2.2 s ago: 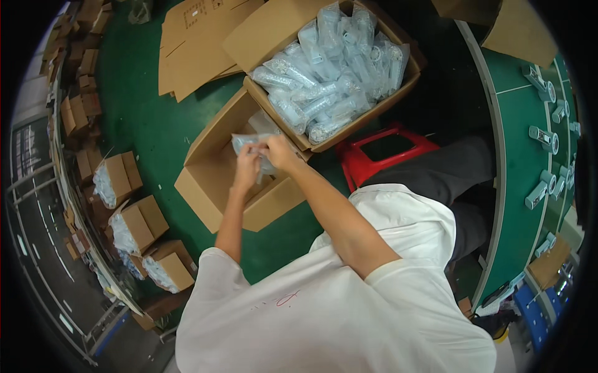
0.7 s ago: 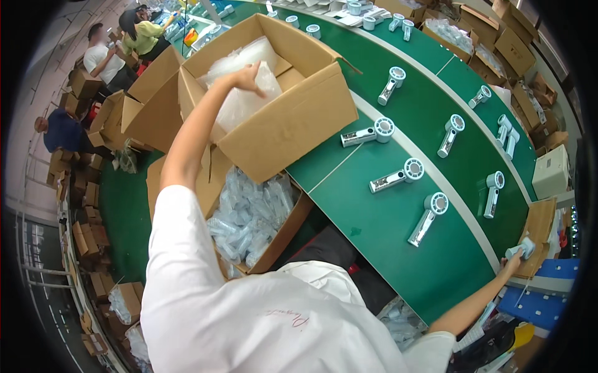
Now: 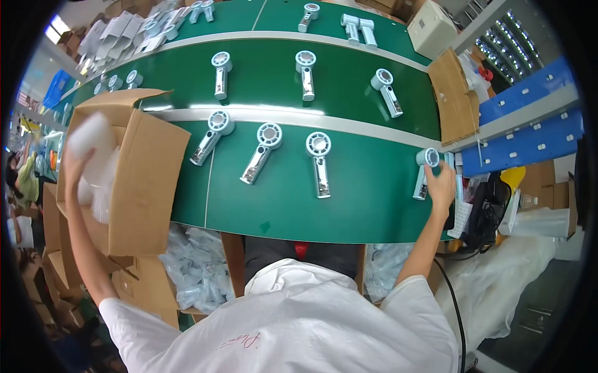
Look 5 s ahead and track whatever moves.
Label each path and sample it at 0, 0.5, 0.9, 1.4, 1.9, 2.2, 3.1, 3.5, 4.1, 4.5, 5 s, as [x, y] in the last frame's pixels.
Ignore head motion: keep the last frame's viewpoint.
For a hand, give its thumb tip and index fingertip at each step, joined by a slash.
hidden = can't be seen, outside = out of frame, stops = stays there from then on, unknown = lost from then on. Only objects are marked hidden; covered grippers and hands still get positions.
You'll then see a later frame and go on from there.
stack of bubble wrap bags: [91, 140] [118, 214] [247, 225] [257, 227] [260, 216] [260, 216] [267, 216] [273, 233] [257, 213] [271, 216] [291, 218]
light blue handheld fan: [386, 91] [403, 96] [397, 161] [400, 174] stops
left hand: [91, 150]/[83, 136] [77, 194]/[72, 177] [223, 234]/[212, 180] [240, 232]/[231, 222] [295, 244]/[286, 237] [300, 226]/[294, 223] [297, 219]/[283, 193] [299, 230]/[278, 201] [246, 231]/[247, 206] [253, 240]/[251, 212] [269, 249]/[232, 193]
right hand: [426, 166]/[438, 163] [393, 120]/[398, 114] [396, 178]/[409, 168] [300, 245]/[312, 194] [299, 228]/[306, 198] [349, 130]/[354, 117] [288, 277]/[288, 260] [275, 253]/[274, 236] [308, 258]/[335, 187] [302, 269]/[338, 190] [318, 235]/[329, 197]

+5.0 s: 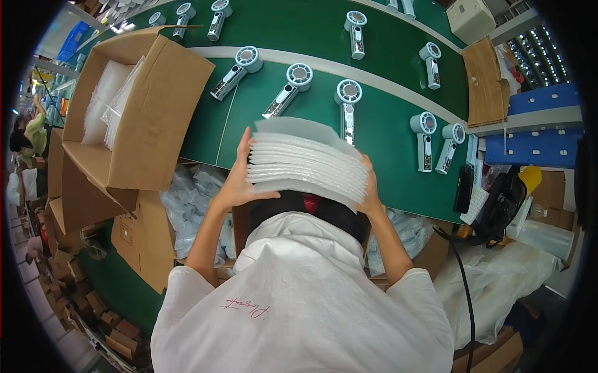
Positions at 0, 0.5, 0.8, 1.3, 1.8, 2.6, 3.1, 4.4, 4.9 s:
stack of bubble wrap bags: [306, 163] [297, 180] [287, 145] stops
light blue handheld fan: [432, 64] [432, 64] [432, 64] [446, 70] [401, 145] [413, 139] [490, 179] [491, 191] [483, 171]
clear bubble wrap bag: hidden hidden hidden hidden hidden [422, 98] [569, 184] [493, 187] [494, 180]
left hand: [279, 192]/[249, 126] [264, 176]/[256, 152] [311, 175]/[303, 158] [315, 174]/[312, 164] [307, 156]/[304, 159] [373, 108]/[375, 107] [454, 143]/[456, 142] [455, 146]/[439, 153] [459, 162]/[444, 165]
right hand: [331, 187]/[350, 146] [330, 188]/[352, 148] [324, 172]/[340, 141] [443, 81]/[452, 83] [378, 170]/[388, 148] [397, 171]/[402, 138] [460, 170]/[462, 153] [449, 174]/[441, 169] [456, 164]/[430, 144]

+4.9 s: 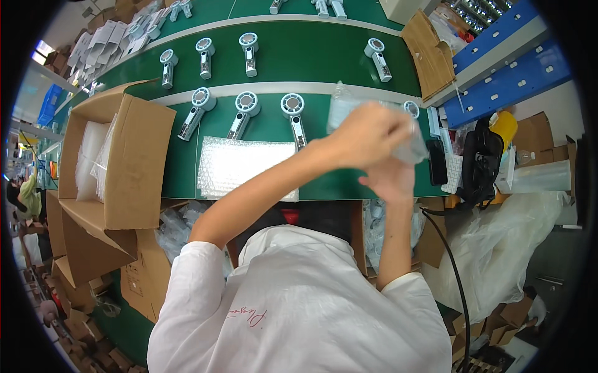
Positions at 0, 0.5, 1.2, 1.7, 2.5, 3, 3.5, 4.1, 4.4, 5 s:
light blue handheld fan: [374, 121] [336, 114] [349, 112] stops
light blue handheld fan: [377, 59] [377, 59] [390, 48] [290, 170] [379, 117] [352, 129] [325, 115] stops
light blue handheld fan: [249, 53] [249, 53] [249, 53] [249, 53] [249, 53] [249, 53] [249, 53] [315, 46] [280, 142] [306, 156]
clear bubble wrap bag: [374, 121] [340, 113] [344, 111] stops
clear bubble wrap bag: hidden hidden hidden [243, 163] [347, 103] [351, 129] [326, 121] stops
left hand: [401, 133]/[390, 141] [287, 178]/[273, 175] [274, 177]/[271, 178] [259, 163]/[260, 170] [371, 105]/[369, 104] [376, 174]/[371, 172] [281, 176]/[272, 176] [279, 178]/[274, 181] [270, 170]/[269, 175] [295, 157]/[293, 161]
right hand: [408, 138]/[379, 128] [330, 123]/[331, 103] [391, 61]/[392, 63] [303, 194]/[307, 171] [406, 128]/[375, 107] [373, 131]/[356, 110] [326, 143]/[326, 122] [337, 61]/[337, 61] [315, 183]/[317, 159] [319, 183]/[313, 151]

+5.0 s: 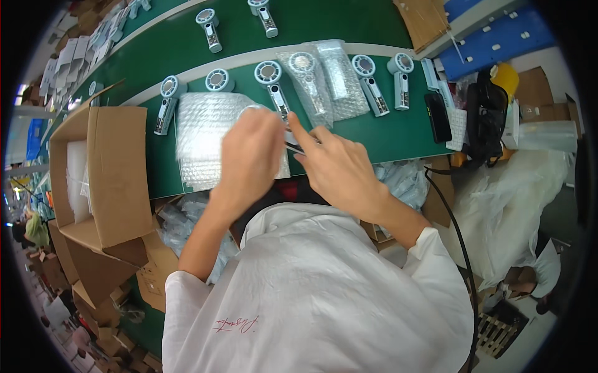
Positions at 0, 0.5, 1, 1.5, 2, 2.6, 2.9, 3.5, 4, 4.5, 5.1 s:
light blue handheld fan: [276, 135] [417, 122] [435, 140] [438, 123] [426, 84] stops
light blue handheld fan: [263, 15] [263, 15] [263, 15] [263, 15] [263, 15] [315, 4] [317, 92] [273, 147] [339, 87] [397, 148] [385, 57]
clear bubble wrap bag: [220, 126] [397, 95] [429, 139] [430, 129] [424, 91] stops
clear bubble wrap bag: hidden hidden hidden hidden hidden hidden hidden [220, 149] [316, 69] [397, 143] [383, 58]
left hand: [277, 131]/[275, 136] [422, 70]/[407, 73] [474, 131]/[463, 129] [373, 174]/[368, 168] [277, 154]/[268, 146] [267, 154]/[261, 150] [266, 146]/[262, 149] [255, 135]/[253, 140] [359, 118]/[353, 122] [405, 223]/[406, 216] [276, 162]/[261, 157]
right hand: [310, 155]/[297, 121] [419, 134]/[404, 96] [458, 171]/[459, 152] [426, 147]/[428, 116] [422, 88]/[423, 75] [327, 25]/[325, 23] [321, 120]/[320, 101] [301, 163]/[289, 133] [395, 107]/[370, 88] [416, 162]/[394, 131] [383, 83]/[377, 64]

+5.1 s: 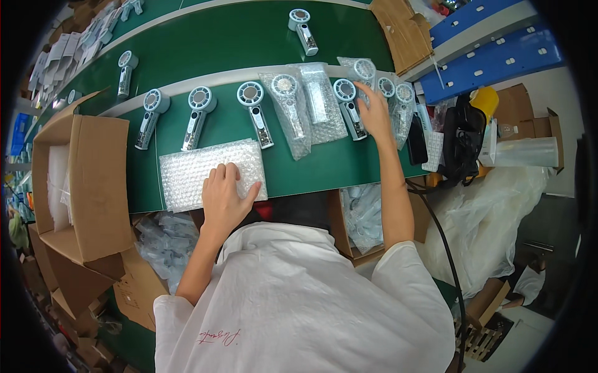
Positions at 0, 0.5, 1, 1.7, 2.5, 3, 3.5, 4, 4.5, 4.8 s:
light blue handheld fan: [385, 94] [385, 94] [385, 94] [385, 94] [385, 94] [385, 94] [385, 94] [384, 108] [399, 128] [343, 134]
light blue handheld fan: [303, 31] [311, 30] [306, 63] [246, 168] [394, 182] [415, 95] [400, 89] [383, 90] stops
clear bubble wrap bag: hidden hidden hidden [201, 170] [451, 235] [415, 105] [400, 95] [381, 96] stops
left hand: [253, 184]/[239, 178] [248, 183]/[239, 189] [243, 181]/[240, 185] [245, 160]/[242, 166] [397, 153]/[382, 151] [296, 187]/[285, 182] [252, 177]/[244, 177] [249, 176]/[245, 178] [251, 173]/[244, 178] [247, 172]/[243, 177]
right hand: [362, 107]/[357, 87] [321, 41]/[324, 29] [319, 81]/[314, 70] [275, 178]/[268, 152] [398, 163]/[353, 149] [397, 113]/[397, 101] [386, 117]/[390, 110] [381, 123]/[392, 115] [419, 145]/[420, 140] [361, 174]/[365, 151]

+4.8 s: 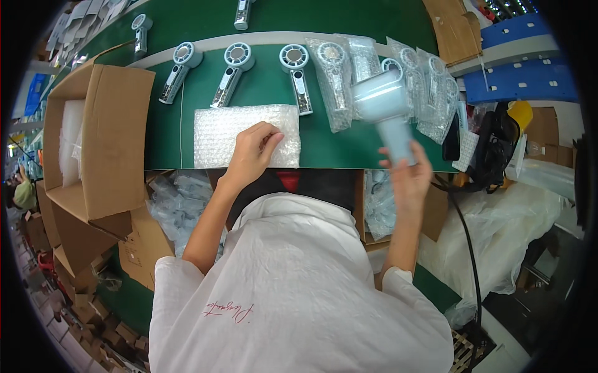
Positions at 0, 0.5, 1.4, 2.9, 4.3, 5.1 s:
light blue handheld fan: [388, 114] [304, 143] [428, 138] [428, 72] stops
light blue handheld fan: [392, 71] [392, 71] hidden [393, 99] [299, 134] [402, 120]
clear bubble wrap bag: hidden [239, 126] [418, 137] [429, 78] stops
clear bubble wrap bag: hidden hidden hidden hidden [231, 113] [401, 124]
left hand: [280, 137]/[274, 142] [275, 125]/[269, 134] [462, 109]/[447, 109] [280, 143]/[273, 147] [297, 137]/[295, 138] [402, 194]/[403, 192]
right hand: [399, 158]/[406, 135] [330, 164]/[328, 143] [449, 166]/[427, 132] [395, 127]/[417, 118] [325, 151]/[324, 114] [447, 136]/[415, 114]

